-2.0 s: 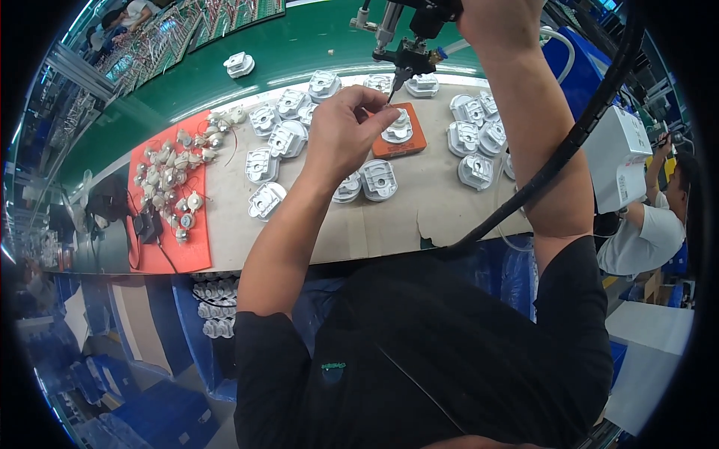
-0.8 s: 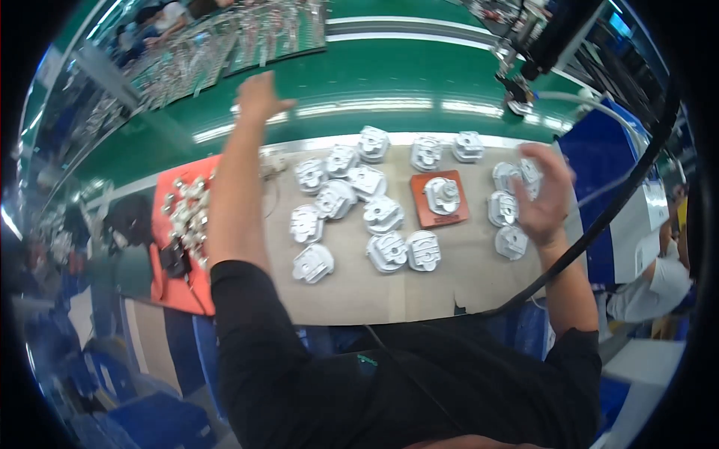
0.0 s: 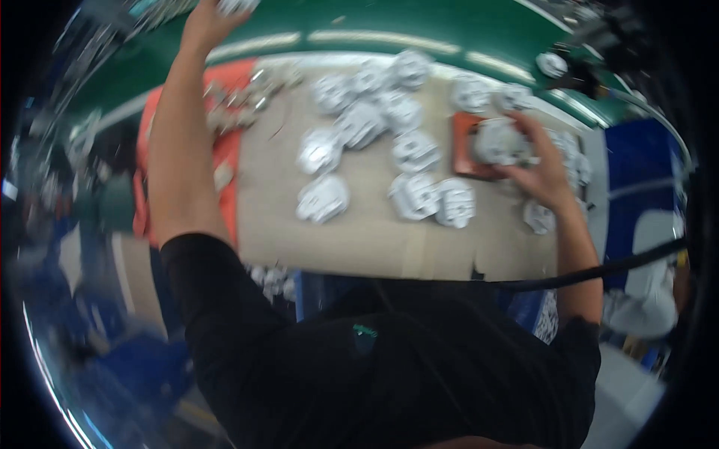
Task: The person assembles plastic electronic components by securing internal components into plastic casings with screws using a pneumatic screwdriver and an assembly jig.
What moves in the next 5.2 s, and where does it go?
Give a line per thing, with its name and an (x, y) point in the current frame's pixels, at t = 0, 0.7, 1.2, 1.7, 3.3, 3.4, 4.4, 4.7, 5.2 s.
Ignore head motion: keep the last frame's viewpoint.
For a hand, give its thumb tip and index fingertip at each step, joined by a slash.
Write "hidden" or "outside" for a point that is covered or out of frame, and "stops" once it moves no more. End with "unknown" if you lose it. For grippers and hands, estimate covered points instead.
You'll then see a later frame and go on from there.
white plastic casing with motor: (498, 141) (571, 200) (517, 329) (307, 332) hidden hidden hidden hidden hidden
white plastic casing: (236, 6) (372, 176) stops
white plastic casing: hidden hidden hidden hidden (459, 23) (459, 23) (538, 74) (490, 140) (487, 143)
left hand: (245, 17)/(222, 2) (375, 187)/(352, 155) (418, 282)/(388, 236) (334, 324)/(310, 301) (213, 189)/(208, 191) (242, 163)/(232, 159) (260, 120)/(251, 114) (200, 131)/(197, 132) (235, 95)/(227, 95)
right hand: (507, 167)/(517, 113) (562, 213)/(586, 178) (516, 323)/(554, 282) (324, 329)/(305, 323) (484, 54)/(503, 31) (453, 42)/(478, 16) (546, 77)/(551, 62) (498, 150)/(495, 116) (505, 159)/(493, 122)

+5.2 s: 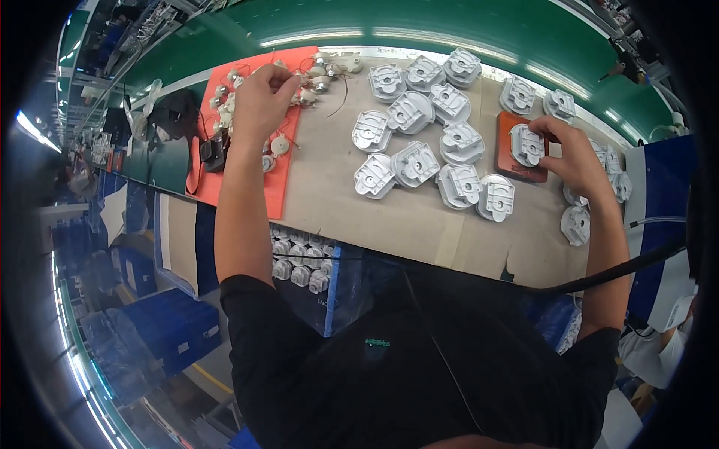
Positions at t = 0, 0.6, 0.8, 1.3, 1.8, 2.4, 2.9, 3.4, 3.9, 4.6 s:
pneumatic screwdriver: (631, 56) (631, 56) (631, 56) (631, 56) (631, 56) (631, 56) (610, 47) (586, 40) (582, 103) (564, 102)
small motor with wires: hidden (344, 54) (320, 19) (340, 1) (507, 107) (518, 129) (519, 130) (524, 133) stops
left hand: (295, 77)/(287, 77) (343, 65)/(346, 42) (328, 25)/(321, 11) outside (522, 128)/(518, 104) (518, 134)/(524, 118) (516, 131)/(526, 120) (523, 139)/(531, 124) (525, 141)/(531, 123) (526, 144)/(529, 126)
right hand: (544, 163)/(534, 125) (556, 181)/(557, 139) (560, 179)/(562, 143) (554, 189)/(559, 156) (562, 191)/(570, 161) (566, 191)/(575, 167) (596, 180)/(602, 163) unknown

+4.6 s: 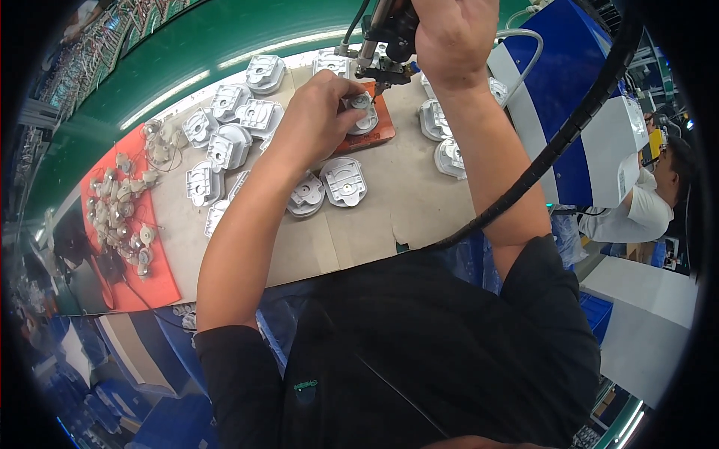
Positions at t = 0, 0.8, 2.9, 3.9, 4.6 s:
pneumatic screwdriver: (389, 47) (365, 45) hidden hidden outside
white plastic casing: (362, 116) (358, 113) (157, 331) (274, 336) (266, 334)
small motor with wires: (359, 102) (362, 103) (157, 346) (288, 330) hidden
white plastic casing: hidden hidden (401, 4) outside (410, 77)
left hand: (361, 112)/(358, 93) (351, 133)/(344, 91) (176, 342)/(157, 340) (289, 323)/(292, 330) (210, 360)/(211, 362)
right hand: outside outside (352, 24)/(379, 24) outside (423, 96)/(412, 45)

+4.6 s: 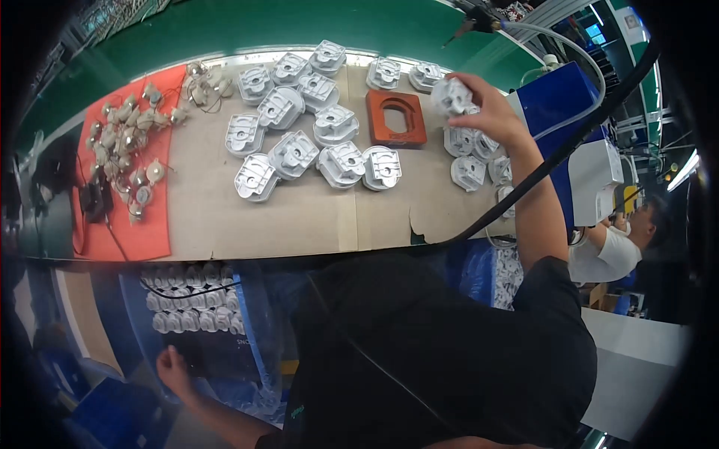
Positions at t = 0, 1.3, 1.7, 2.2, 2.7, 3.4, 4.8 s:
pneumatic screwdriver: (483, 18) (483, 18) (483, 18) (483, 18) (483, 18) (483, 18) (466, 6)
white plastic casing: (452, 98) (409, 116) stops
small motor with wires: hidden (155, 165) (268, 63) (370, 51) (403, 101) (406, 103) (403, 108)
left hand: (171, 345)/(170, 348) (160, 167)/(149, 148) (263, 64)/(261, 33) (359, 68)/(372, 37) (392, 107)/(403, 96) (396, 103)/(397, 92) (399, 114)/(402, 102)
right hand: (451, 118)/(450, 76) (441, 149)/(438, 106) (440, 139)/(445, 102) (455, 157)/(466, 125) (459, 158)/(469, 129) (466, 154)/(474, 127) unknown

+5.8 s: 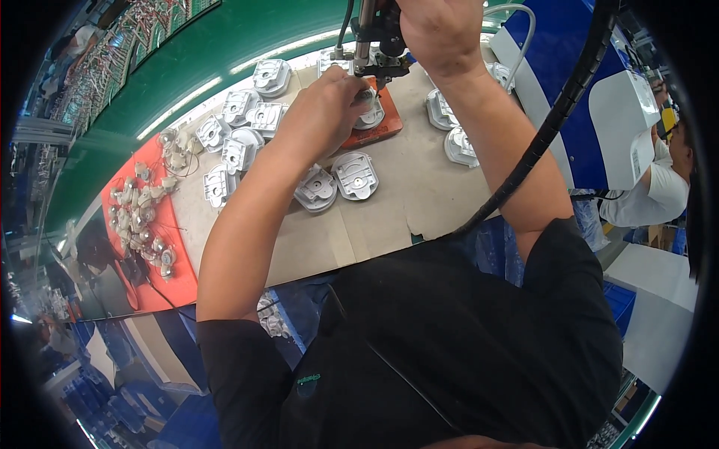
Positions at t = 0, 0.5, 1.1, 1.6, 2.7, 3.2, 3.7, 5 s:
pneumatic screwdriver: (383, 40) (390, 45) (345, 48) (345, 30) outside hidden hidden hidden
white plastic casing: (370, 111) (366, 112) (364, 111) (360, 109) (202, 150) (216, 378) (242, 355) hidden
small motor with wires: (365, 99) (363, 99) (363, 99) (363, 99) (208, 165) (214, 389) (243, 362) hidden
white plastic casing: hidden hidden hidden hidden (399, 1) outside (453, 2) (373, 100)
left hand: (364, 103)/(363, 87) (363, 112)/(355, 83) (359, 123)/(351, 92) (355, 122)/(347, 93) (219, 179)/(196, 147) (206, 384)/(200, 385) (241, 363)/(243, 370) (179, 273)/(161, 270)

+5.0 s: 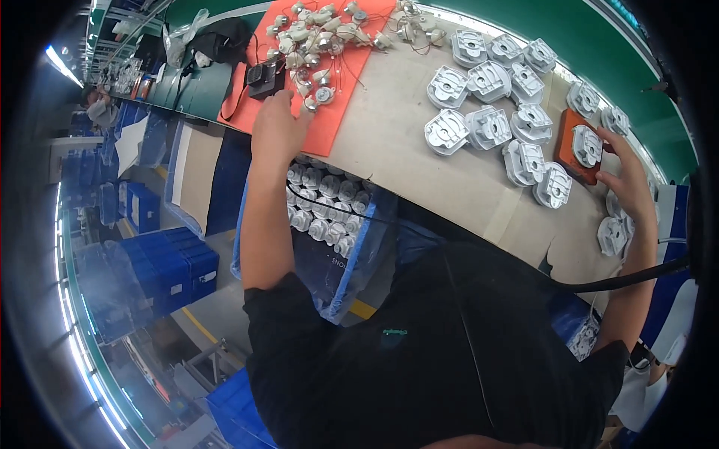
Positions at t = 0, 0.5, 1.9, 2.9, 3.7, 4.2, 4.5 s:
small motor with wires: (309, 104) (308, 108) (582, 129) (581, 138) (585, 131) stops
left hand: (307, 112)/(290, 96) (313, 118)/(306, 96) (572, 131)/(590, 128) (580, 132)/(589, 131) (586, 144)/(584, 121) (585, 144)/(584, 127) (586, 144)/(584, 128)
right hand: (601, 176)/(599, 131) (607, 190)/(613, 148) (626, 202)/(639, 180) unknown

